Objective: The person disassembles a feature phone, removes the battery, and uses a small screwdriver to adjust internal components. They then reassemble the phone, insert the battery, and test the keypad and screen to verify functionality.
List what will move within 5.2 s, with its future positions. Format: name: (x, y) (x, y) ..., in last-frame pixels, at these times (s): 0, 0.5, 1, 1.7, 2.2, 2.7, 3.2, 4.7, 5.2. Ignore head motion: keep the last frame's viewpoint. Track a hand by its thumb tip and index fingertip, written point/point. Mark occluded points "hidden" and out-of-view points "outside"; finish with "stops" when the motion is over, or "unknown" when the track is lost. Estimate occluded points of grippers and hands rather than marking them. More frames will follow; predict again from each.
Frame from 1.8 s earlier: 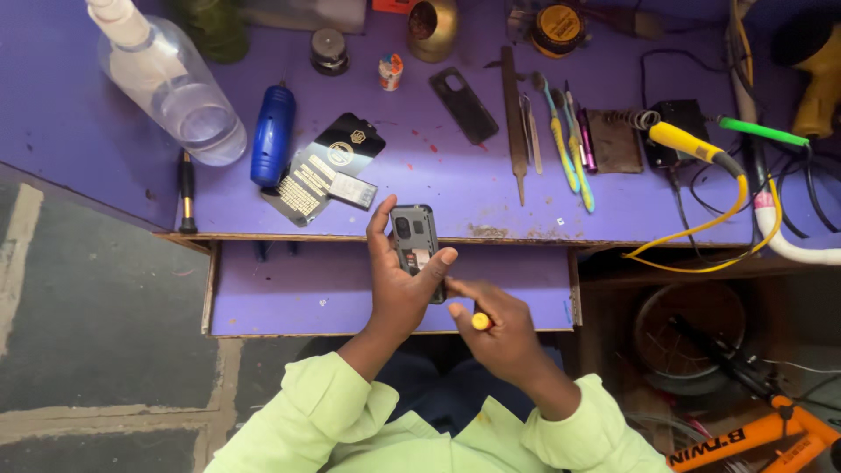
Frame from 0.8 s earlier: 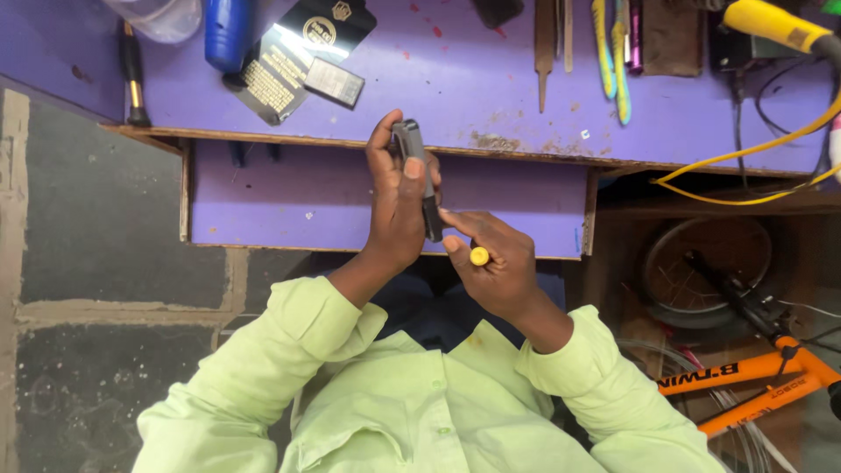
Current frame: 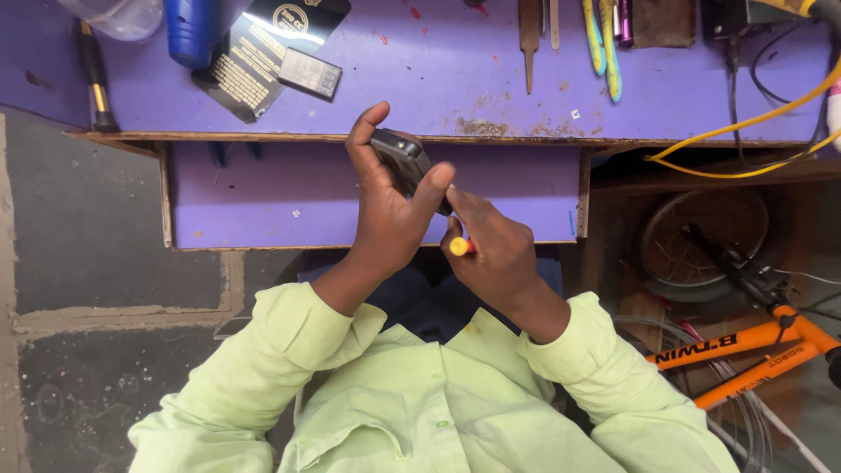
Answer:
grey and black feature phone: (410, 168) (413, 171) (419, 180) (424, 185) (412, 176) (416, 176) (418, 175) (426, 200) (436, 208)
small red and yellow screwdriver: (461, 246) (453, 242) (457, 242) (451, 242) (459, 236) (468, 229) (460, 233) outside outside
phone battery: (309, 74) (309, 74) (309, 74) (309, 74) (309, 74) (309, 74) (309, 74) (309, 74) (295, 57)
left hand: (440, 170)/(383, 109) (447, 171)/(408, 131) (457, 176)/(410, 147) (465, 182)/(418, 155) (451, 172)/(407, 152) (455, 168)/(410, 147) (462, 174)/(411, 150) (428, 161)/(427, 155) (413, 160)/(425, 153)
right hand: (452, 218)/(453, 183) (454, 230)/(455, 185) (457, 230)/(456, 183) (451, 235)/(461, 186) (453, 232)/(458, 182) (464, 227)/(458, 173) (455, 234)/(456, 182) (372, 39)/outside (298, 81)/(299, 26)

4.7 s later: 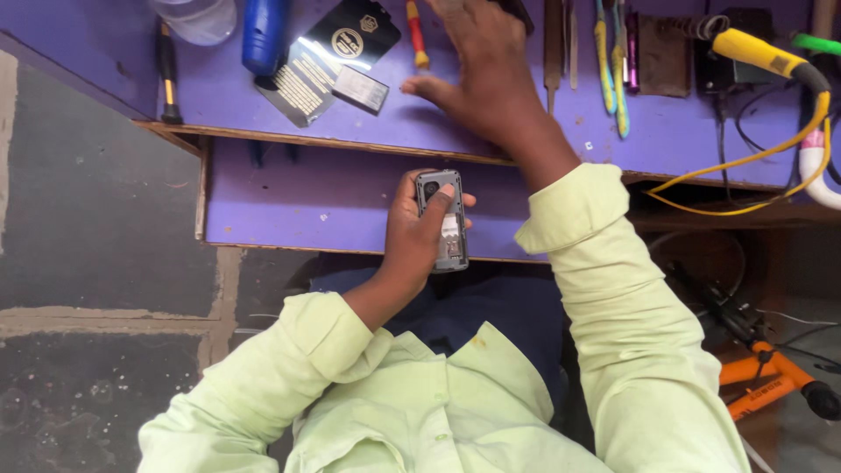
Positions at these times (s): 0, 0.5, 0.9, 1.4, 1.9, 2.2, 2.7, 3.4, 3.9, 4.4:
grey and black feature phone: (443, 221) (446, 230) (451, 213) (501, 160) (500, 171) (504, 170) (507, 170) (517, 185) (512, 186) (538, 166)
phone battery: (360, 89) (344, 83) (502, 166) (597, 203) (580, 180) (580, 194) (584, 178) (516, 207) (510, 207) hidden
left hand: (450, 185)/(446, 180) (430, 184)/(439, 179) (452, 187)/(454, 173) (474, 137)/(513, 113) (480, 157)/(507, 123) (480, 154)/(512, 125) (485, 155)/(514, 126) (500, 171)/(529, 150) (494, 171)/(519, 146) (507, 179)/(532, 133)
right hand: (414, 75)/(426, 13) (338, 103)/(347, 57) (485, 177)/(498, 156) (620, 204)/(622, 172) (588, 189)/(591, 147) (575, 205)/(597, 179) (557, 209)/(580, 171) (509, 212)/(531, 192) (497, 207)/(517, 182) (516, 203)/(534, 168)

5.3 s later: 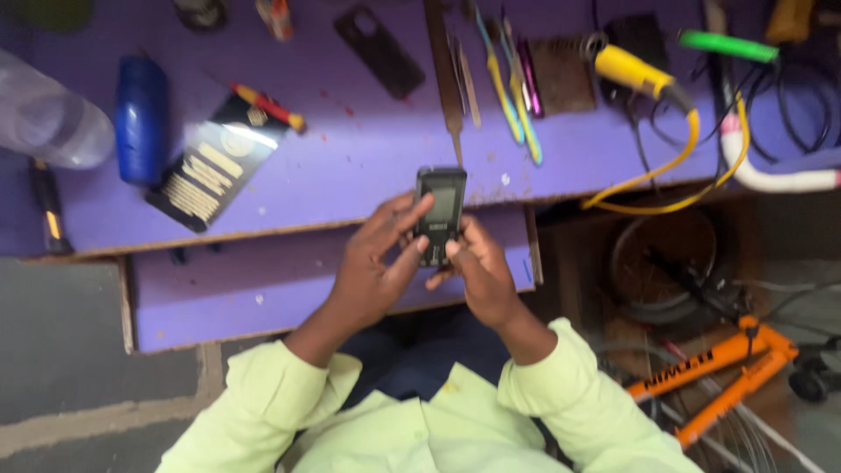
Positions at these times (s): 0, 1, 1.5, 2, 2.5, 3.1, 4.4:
left hand: (421, 245)/(427, 197) (424, 249)/(379, 168) (422, 253)/(374, 174) (414, 255)/(383, 176) (413, 264)/(393, 181) (423, 266)/(399, 184) (423, 265)/(401, 187)

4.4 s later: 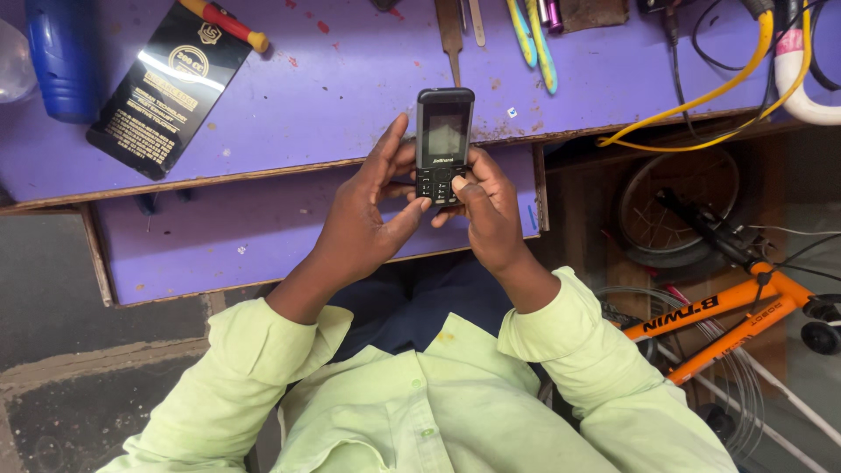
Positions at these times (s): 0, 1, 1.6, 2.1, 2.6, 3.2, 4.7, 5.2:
grey and black feature phone: (443, 147) (443, 147) (393, 204) (404, 197) (406, 194) (405, 193) (322, 163) (351, 141)
phone battery: hidden hidden hidden hidden hidden hidden (345, 188) (372, 163)
right hand: (460, 178)/(443, 149) (460, 179)/(442, 151) (420, 227)/(401, 208) (432, 222)/(414, 209) (433, 217)/(410, 198) (432, 219)/(412, 199) outside (407, 186)/(415, 148)

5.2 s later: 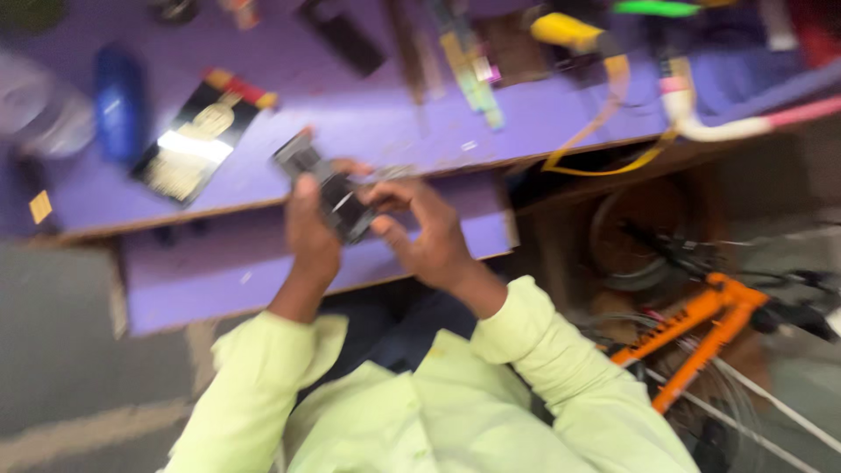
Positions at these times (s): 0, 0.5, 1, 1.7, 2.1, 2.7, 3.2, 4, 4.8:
grey and black feature phone: (326, 188) (353, 186) (365, 183) (407, 216) (426, 200) (428, 195) (422, 195) (415, 203) (433, 232)
phone battery: (344, 205) (367, 205) (381, 201) hidden hidden hidden (423, 211) (410, 225) hidden
left hand: (299, 179)/(312, 137) (326, 189)/(345, 166) (337, 199)/(344, 160) (395, 234)/(391, 213) (405, 252)/(406, 222) (398, 249)/(401, 216) (395, 246)/(396, 211) (392, 247)/(384, 200) (414, 270)/(409, 229)
right hand: (375, 221)/(380, 191) (398, 229)/(389, 210) (413, 219)/(399, 208) (427, 246)/(386, 222) (455, 218)/(401, 215) (434, 221)/(415, 216) (419, 222)/(407, 212) (426, 225)/(403, 209) (433, 215)/(435, 206)

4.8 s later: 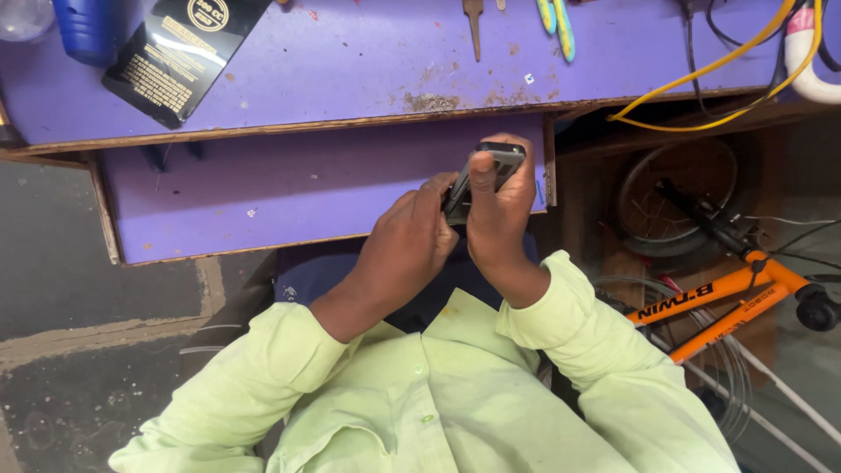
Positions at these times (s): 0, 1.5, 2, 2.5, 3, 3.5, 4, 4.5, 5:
grey and black feature phone: (478, 179) (468, 162) (440, 144) (436, 149) (445, 156) (311, 125) (338, 149) (385, 136) (372, 148)
phone battery: hidden (464, 184) (447, 171) (431, 154) (413, 134) (392, 112) (291, 24) stops
left hand: (450, 220)/(451, 171) (437, 198)/(443, 166) (432, 182)/(421, 164) (417, 169)/(421, 157) (429, 181)/(431, 161) (319, 132)/(316, 113) (378, 137)/(288, 76) (364, 87)/(354, 60) (378, 113)/(328, 84)
right hand: (484, 159)/(484, 147) (511, 132)/(479, 121) (441, 172)/(462, 149) (416, 205)/(440, 164) (415, 198)/(444, 160) (427, 110)/(426, 93) (406, 186)/(402, 153) (429, 202)/(438, 152) (436, 202)/(432, 161)

